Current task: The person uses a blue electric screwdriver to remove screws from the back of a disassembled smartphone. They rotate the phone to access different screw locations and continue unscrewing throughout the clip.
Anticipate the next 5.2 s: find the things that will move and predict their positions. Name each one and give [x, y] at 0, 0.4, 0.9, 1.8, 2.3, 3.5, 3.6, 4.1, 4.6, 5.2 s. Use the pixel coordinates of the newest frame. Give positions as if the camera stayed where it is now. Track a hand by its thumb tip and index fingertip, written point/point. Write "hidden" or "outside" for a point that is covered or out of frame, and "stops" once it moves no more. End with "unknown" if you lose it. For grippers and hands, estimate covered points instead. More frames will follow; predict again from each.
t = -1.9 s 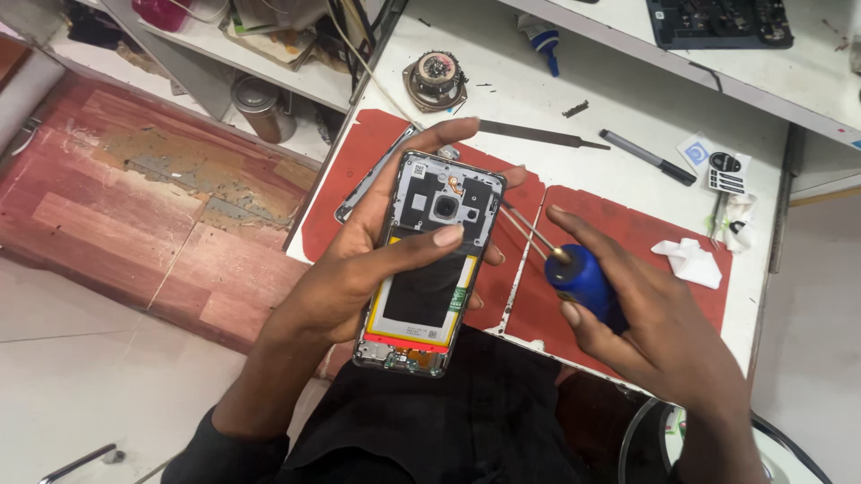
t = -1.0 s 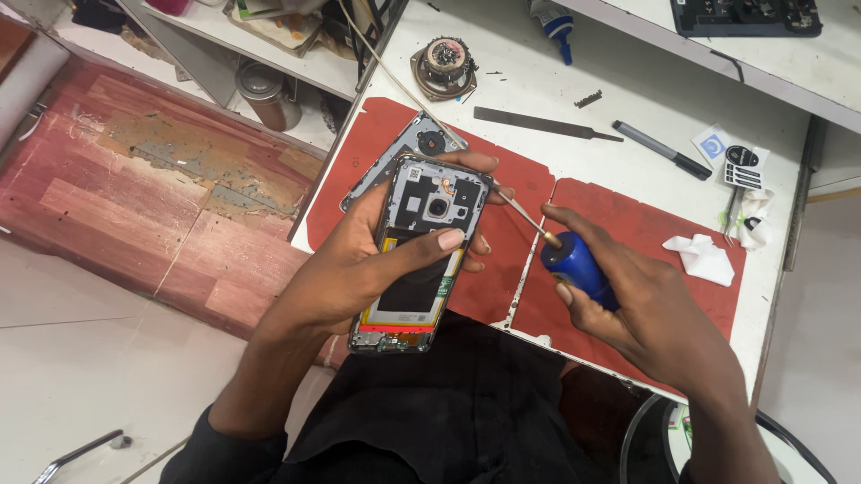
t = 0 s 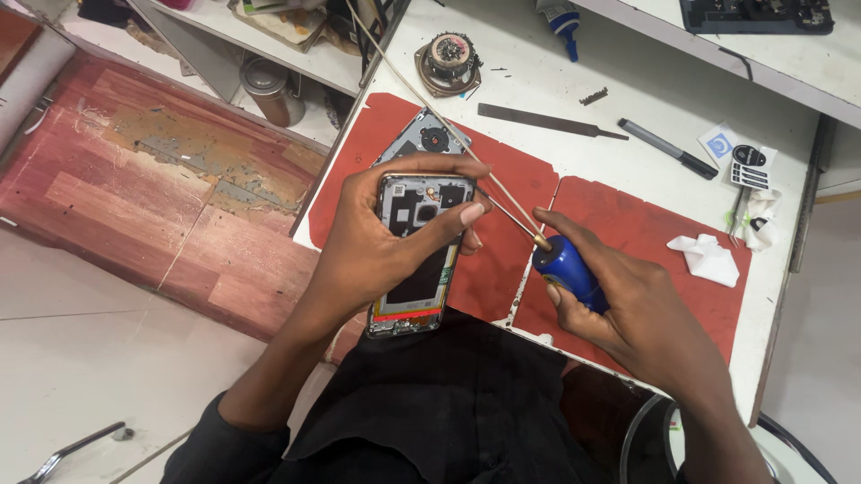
opened smartphone with exposed battery: [418, 255] [416, 258] [421, 264] [424, 276] [426, 279] [423, 265] [423, 265] [427, 262] [434, 259] [424, 264]
blue corded electric screwdriver: [572, 274] [569, 274] [566, 276] [558, 275] [557, 277] [564, 276] [564, 276] [559, 277] stops
left hand: [479, 211]/[481, 173] [475, 223]/[479, 176] [486, 240]/[495, 199] [495, 234]/[500, 217] [494, 243]/[505, 221] [478, 217]/[482, 198] [477, 216]/[478, 196] [478, 212]/[478, 187] [478, 207]/[478, 171] [473, 216]/[477, 187]
right hand: [546, 296]/[546, 213] [545, 295]/[546, 216] [541, 302]/[538, 212] [544, 300]/[529, 212] [542, 301]/[526, 216] [538, 296]/[538, 220] stops

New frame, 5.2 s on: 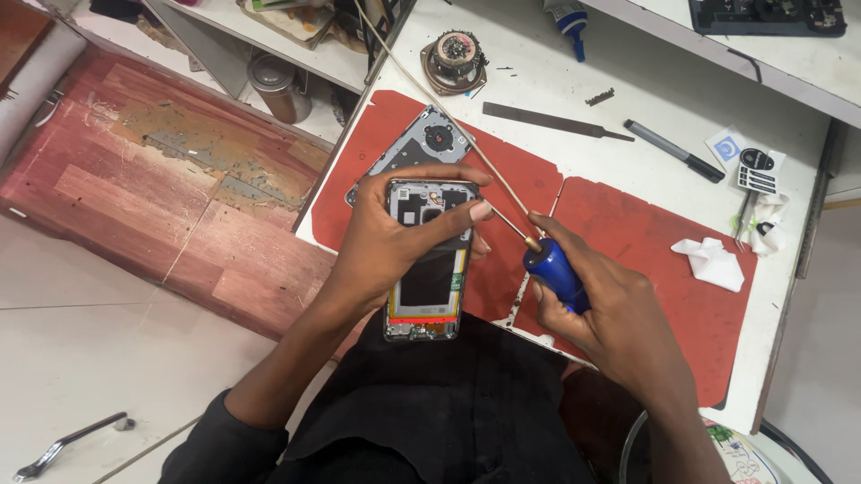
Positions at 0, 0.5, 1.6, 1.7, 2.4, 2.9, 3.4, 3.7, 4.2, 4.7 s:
opened smartphone with exposed battery: [429, 261] [430, 266] [431, 265] [431, 265] [443, 262] [447, 260] [443, 258] [441, 251] [457, 220] [497, 268]
blue corded electric screwdriver: [560, 277] [555, 276] [567, 277] [558, 283] [537, 291] [532, 291] [537, 292] [536, 293] [574, 275] [636, 267]
left hand: [479, 214]/[484, 185] [492, 228]/[497, 198] [485, 223]/[493, 187] [481, 228]/[491, 183] [488, 221]/[489, 198] [494, 216]/[493, 198] [489, 215]/[492, 191] [484, 206]/[482, 179] [365, 161]/[442, 151] [468, 207]/[563, 223]
right hand: [536, 293]/[542, 216] [535, 294]/[537, 217] [539, 288]/[546, 218] [531, 299]/[538, 222] [508, 301]/[520, 244] [505, 295]/[520, 239] [510, 298]/[524, 241] [511, 298]/[523, 245] [521, 279]/[558, 226] [578, 264]/[621, 217]

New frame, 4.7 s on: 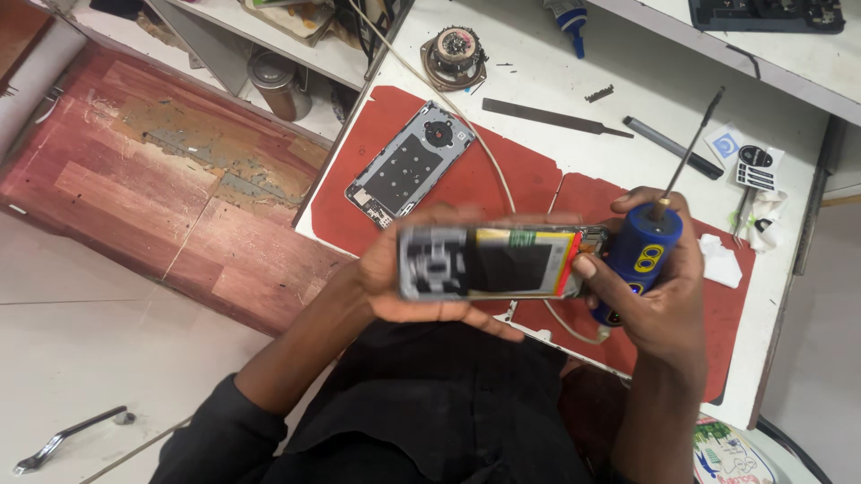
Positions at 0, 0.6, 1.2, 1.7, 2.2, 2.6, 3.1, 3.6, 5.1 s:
opened smartphone with exposed battery: [498, 262] [493, 201] [501, 212] [515, 217] [487, 216] [466, 200] [466, 203] [471, 202] [472, 196]
blue corded electric screwdriver: [638, 262] [640, 260] [582, 276] [551, 260] [539, 272] [479, 328] [481, 327] [485, 320] [492, 317]
left hand: [469, 200]/[565, 217] [455, 176]/[534, 99] [502, 174]/[541, 116] [517, 187]/[552, 132] [485, 167]/[527, 139] [439, 134]/[500, 134] [448, 146]/[503, 140] [462, 151]/[507, 121] [452, 136]/[511, 118]
right hand: [579, 259]/[623, 212] [611, 234]/[657, 204] [523, 264]/[566, 231] [492, 258]/[528, 221] [510, 263]/[515, 227] [455, 341]/[460, 290] [461, 344]/[460, 288] [463, 338]/[456, 295] [474, 337]/[461, 294]

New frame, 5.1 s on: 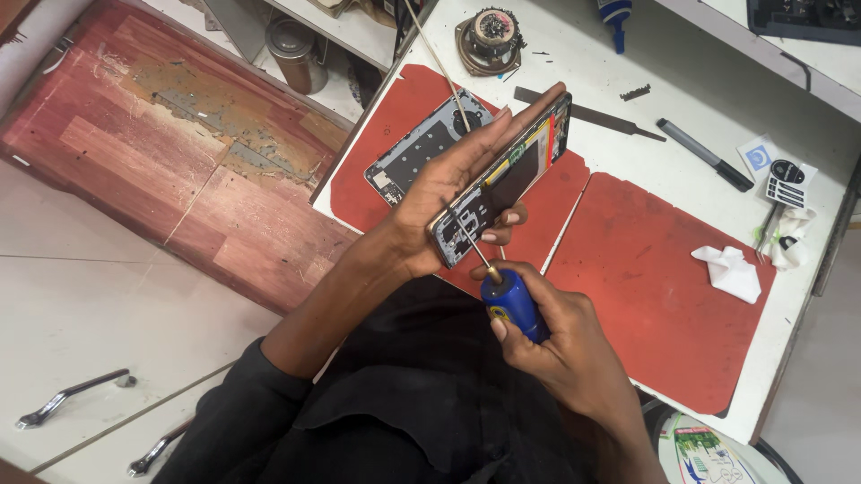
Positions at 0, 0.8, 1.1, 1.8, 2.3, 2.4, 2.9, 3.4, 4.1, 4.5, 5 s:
blue corded electric screwdriver: [513, 307] [516, 302] [517, 300] [522, 295] [523, 294] [525, 294] [529, 291] [522, 295] [530, 292] stops
left hand: [492, 116]/[550, 104] [494, 117]/[555, 110] [492, 118]/[554, 110] [491, 118]/[553, 125] [492, 125]/[546, 136] [490, 127]/[545, 146] [486, 124]/[553, 109] [475, 119]/[541, 105] [484, 116]/[551, 103] [483, 116]/[556, 104] [478, 123]/[545, 112]
right hand: [493, 325]/[481, 281] [495, 318]/[483, 275] [495, 316]/[484, 273] [498, 308]/[488, 263] [498, 306]/[489, 266] [499, 306]/[490, 266] [505, 300]/[499, 265] [500, 309]/[496, 269] [505, 304]/[499, 262] [508, 302]/[503, 259] [508, 299]/[508, 258]

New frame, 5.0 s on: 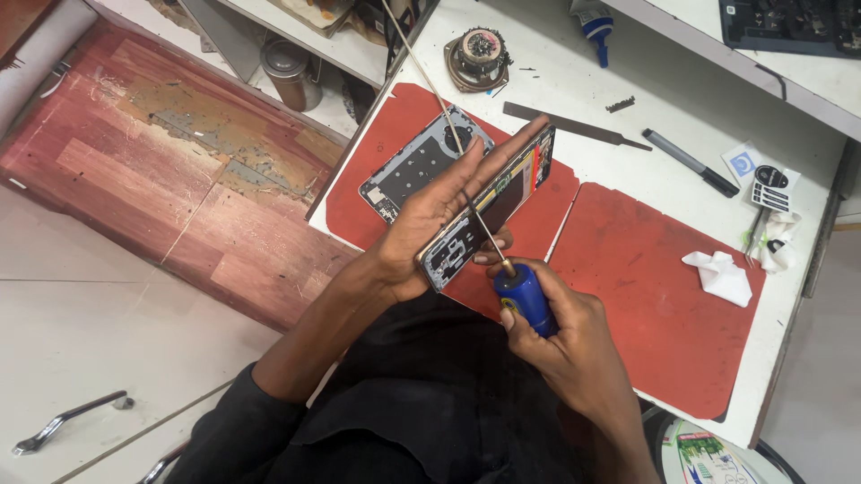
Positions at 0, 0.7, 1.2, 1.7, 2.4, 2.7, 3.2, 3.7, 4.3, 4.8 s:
opened smartphone with exposed battery: [490, 210] [489, 213] [488, 214] [489, 206] [476, 190] [474, 189] [520, 216] [526, 236] [510, 243] [519, 250]
blue corded electric screwdriver: [526, 300] [530, 296] [539, 290] [542, 296] [525, 315] [539, 315] [554, 271] [572, 275] [827, 376] outside
left hand: [464, 143]/[529, 131] [469, 141]/[537, 125] [470, 150]/[533, 134] [493, 166]/[538, 115] [453, 131]/[513, 94] [427, 122]/[501, 92] [508, 176]/[546, 123] [542, 180]/[572, 137] [539, 208]/[524, 136] [547, 245]/[551, 161]
right hand: [500, 311]/[499, 271] [506, 306]/[508, 269] [514, 293]/[521, 259] [516, 299]/[514, 250] [505, 335]/[494, 272] [498, 331]/[497, 277] [493, 270]/[516, 240] [514, 266]/[537, 242] outside outside

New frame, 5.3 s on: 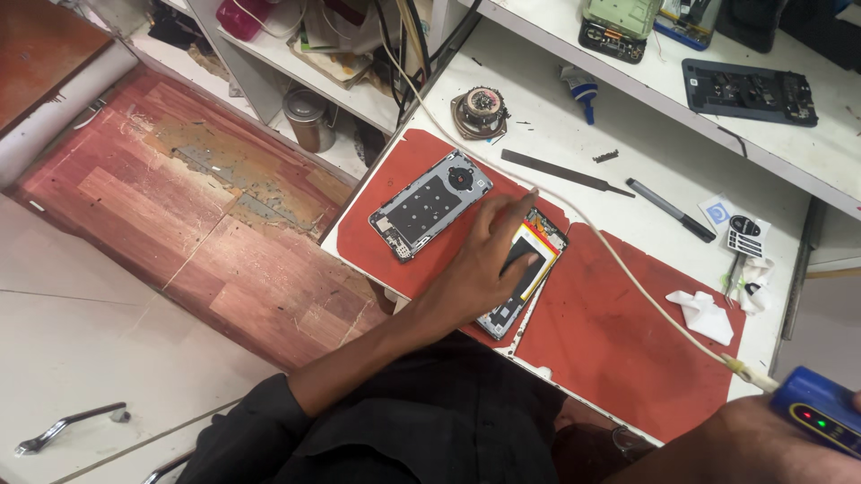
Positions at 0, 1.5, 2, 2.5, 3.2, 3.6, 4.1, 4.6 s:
opened smartphone with exposed battery: [518, 273] [524, 293] stops
blue corded electric screwdriver: [823, 410] [703, 415] [728, 420] [655, 364] [608, 344] [617, 342] [621, 426] [612, 419]
left hand: [534, 258]/[532, 190] [634, 461]/[680, 368] [652, 441]/[669, 332] [645, 357]/[664, 319] [534, 328]/[544, 303] [522, 331]/[513, 319] [494, 376]/[478, 371] [494, 368]/[475, 366]
right hand: outside outside/[826, 446] [737, 419]/[805, 380] [636, 357]/[666, 318] [580, 319]/[590, 313] [574, 337]/[573, 318] [563, 417]/[562, 397] [571, 414]/[562, 389]

